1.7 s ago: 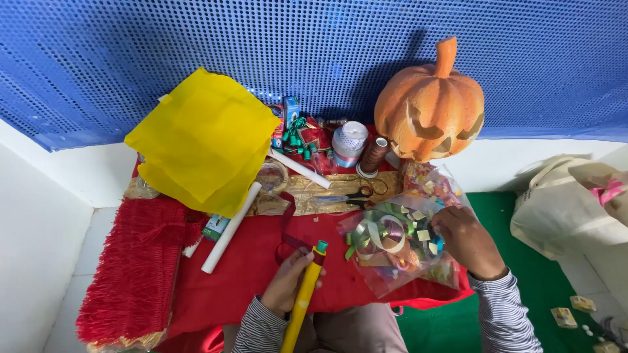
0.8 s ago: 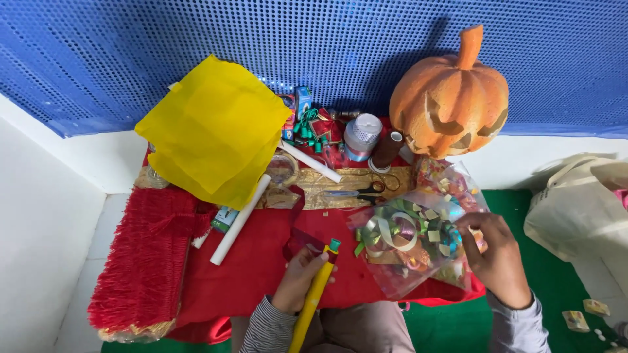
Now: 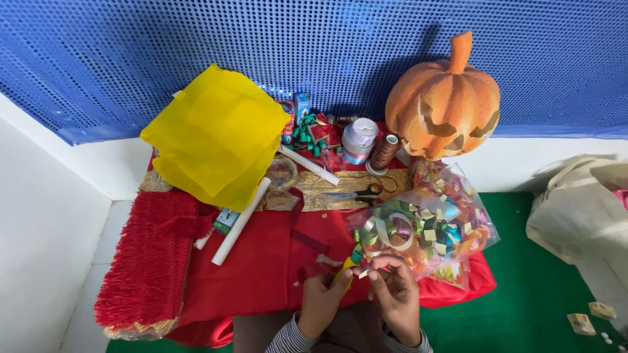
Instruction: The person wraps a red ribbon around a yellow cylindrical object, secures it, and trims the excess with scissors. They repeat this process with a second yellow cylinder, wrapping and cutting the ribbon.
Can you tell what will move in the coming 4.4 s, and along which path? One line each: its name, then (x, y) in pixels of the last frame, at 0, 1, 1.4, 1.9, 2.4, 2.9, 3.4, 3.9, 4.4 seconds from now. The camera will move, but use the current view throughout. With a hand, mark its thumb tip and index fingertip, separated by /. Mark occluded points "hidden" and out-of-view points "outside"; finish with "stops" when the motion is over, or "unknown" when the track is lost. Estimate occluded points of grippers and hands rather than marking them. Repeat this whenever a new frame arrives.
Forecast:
yellow cylinder with green tips: (341, 277) (339, 276) (337, 276) (325, 295) (325, 295) (324, 295) (322, 294) (321, 295) (315, 298)
left hand: (350, 270)/(349, 276) (350, 272)/(347, 277) (348, 270)/(346, 273) (354, 287)/(343, 301) (355, 287)/(345, 300) (356, 284)/(343, 299) (354, 283)/(335, 297) (355, 283)/(342, 295) (355, 282)/(340, 293)
right hand: (372, 271)/(375, 262) (365, 270)/(366, 256) (378, 271)/(386, 256) (375, 281)/(354, 261) (361, 275)/(336, 251) (358, 276)/(334, 251) (354, 274)/(334, 251) (356, 275)/(348, 249) (355, 267)/(352, 243)

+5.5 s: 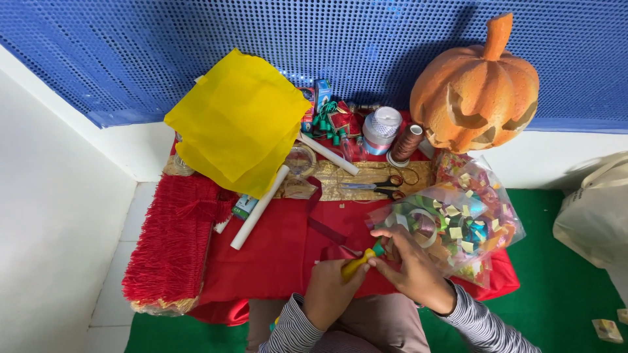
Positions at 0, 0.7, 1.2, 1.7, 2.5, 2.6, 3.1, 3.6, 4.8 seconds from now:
yellow cylinder with green tips: (336, 280) (336, 278) (337, 274) (335, 278) (332, 278) (332, 276) (334, 271) (343, 276) (349, 296)
red satin ribbon: (337, 254) (331, 251) (323, 258) (342, 289) (365, 268) (365, 265) (360, 257) (363, 259) (365, 264)
left hand: (369, 265)/(360, 275) (366, 262)/(364, 269) (360, 260)/(350, 268) (363, 274)/(361, 267) (361, 265)/(348, 256) (360, 263)/(347, 254) (352, 262)/(341, 245) (353, 262)/(347, 240) (351, 261)/(355, 241)
right hand: (372, 261)/(371, 233) (373, 266)/(373, 236) (386, 267)/(385, 246) (371, 288)/(373, 287) (382, 271)/(379, 273) (382, 269)/(378, 266) (375, 266)/(372, 267) (377, 268)/(376, 266) (373, 268)/(375, 273)

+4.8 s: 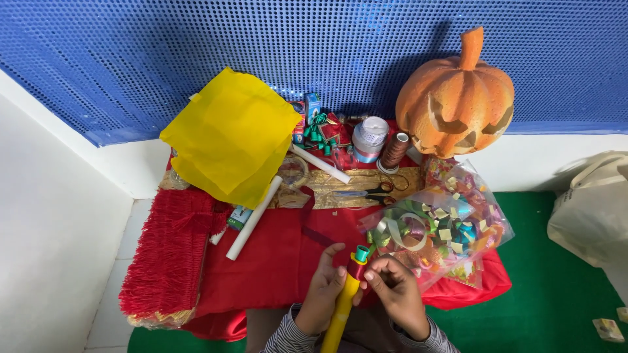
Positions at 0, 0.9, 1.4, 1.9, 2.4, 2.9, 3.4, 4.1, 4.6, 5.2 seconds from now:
yellow cylinder with green tips: (343, 302) (350, 281) (344, 276) (342, 277) (343, 278) (345, 295) (346, 297) (345, 299) (340, 298) (338, 296)
left hand: (344, 266)/(347, 247) (365, 279)/(353, 260) (354, 271)/(353, 255) (350, 269)/(344, 251) (346, 270)/(345, 251) (350, 271)/(346, 248) (349, 272)/(350, 260) (360, 289)/(360, 273) (348, 279)/(354, 268) (342, 272)/(349, 265)
right hand: (365, 273)/(368, 277) (369, 263)/(367, 252) (369, 271)/(370, 266) (368, 277)/(369, 275) (372, 275)/(370, 273) (375, 270)/(374, 270) (378, 273)/(376, 271) (372, 273)/(372, 274) (370, 282)/(372, 280) (377, 282)/(377, 278)

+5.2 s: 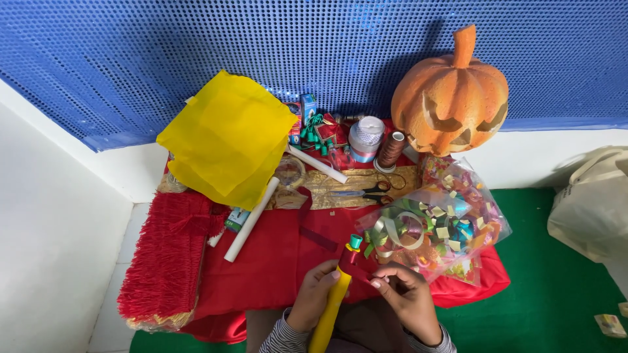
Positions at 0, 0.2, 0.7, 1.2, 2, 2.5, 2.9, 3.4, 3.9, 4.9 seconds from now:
left hand: (340, 272)/(346, 265) (340, 271)/(351, 267) (341, 275)/(348, 289) (345, 279)/(349, 247) (348, 281)/(357, 266) (341, 268)/(350, 276) (346, 273)/(353, 260) (353, 275)/(356, 266) (347, 270)/(350, 266) (348, 270)/(352, 269)
right hand: (374, 281)/(374, 278) (374, 284)/(376, 280) (368, 278)/(369, 277) (367, 277)/(369, 280) (364, 277)/(366, 280) (360, 276)/(362, 280) (361, 274)/(360, 277) (361, 274)/(359, 273) (367, 271)/(364, 268) (357, 273)/(358, 267)

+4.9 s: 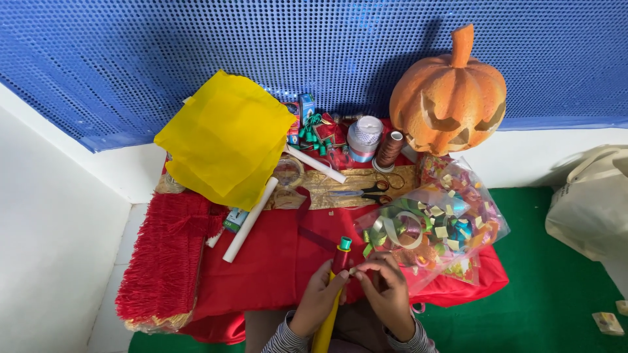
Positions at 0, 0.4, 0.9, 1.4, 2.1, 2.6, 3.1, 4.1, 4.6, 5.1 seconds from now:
yellow cylinder with green tips: (332, 298) (331, 298) (331, 297) (324, 294) (318, 291) (313, 291) (310, 290) (302, 290) (301, 292) (301, 279)
red satin ribbon: (341, 262) (340, 261) (341, 260) (328, 254) (320, 250) (312, 248) (312, 248) (300, 247) (300, 249) (299, 241)
small white tape backing strip: (352, 271) (351, 272) (352, 271) (370, 268) (426, 273) hidden hidden (332, 218) stops
left hand: (347, 270)/(351, 269) (346, 269)/(352, 265) (346, 269)/(354, 261) (331, 261)/(340, 250) (323, 257)/(331, 247) (314, 256)/(324, 245) (315, 257)/(322, 245) (304, 254)/(312, 248) (302, 256)/(314, 247) (301, 247)/(311, 238)
right hand: (357, 273)/(357, 266) (354, 274)/(354, 272) (358, 271)/(356, 270) (378, 268)/(376, 267) (432, 272)/(428, 264) (384, 279)/(381, 272) (367, 273)/(370, 264) (334, 219)/(334, 218) (343, 214)/(336, 202) (398, 223)/(398, 213)

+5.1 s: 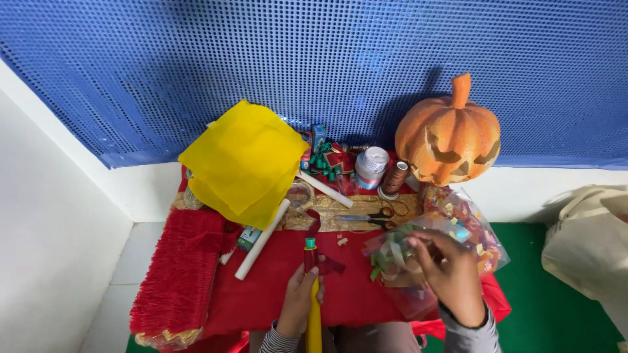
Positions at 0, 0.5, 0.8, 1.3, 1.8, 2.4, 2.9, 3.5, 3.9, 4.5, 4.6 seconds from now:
yellow cylinder with green tips: (313, 298) (338, 239) (332, 227) (323, 232) (328, 233) (332, 242) (333, 249) stops
red satin ribbon: (312, 261) (344, 194) (339, 185) (326, 188) (336, 193) (352, 207) (358, 218) stops
black-handled scissors: (371, 218) (371, 218) (374, 218) (399, 199) (394, 262) (358, 264) (362, 258) stops
left hand: (315, 266)/(324, 258) (349, 201)/(353, 199) (343, 194)/(345, 185) (329, 196)/(333, 194) (343, 200)/(345, 204) (356, 216)/(356, 224) (362, 228)/(357, 237) (362, 230)/(355, 237) stops
right hand: (412, 244)/(411, 235) (391, 217)/(396, 217) (389, 226)/(377, 211) (417, 196)/(408, 188) (386, 296)/(372, 268) (347, 284)/(341, 274) (352, 278)/(347, 273) (354, 278)/(351, 276) (351, 278)/(353, 279) (356, 282)/(350, 277) (356, 284)/(350, 277)

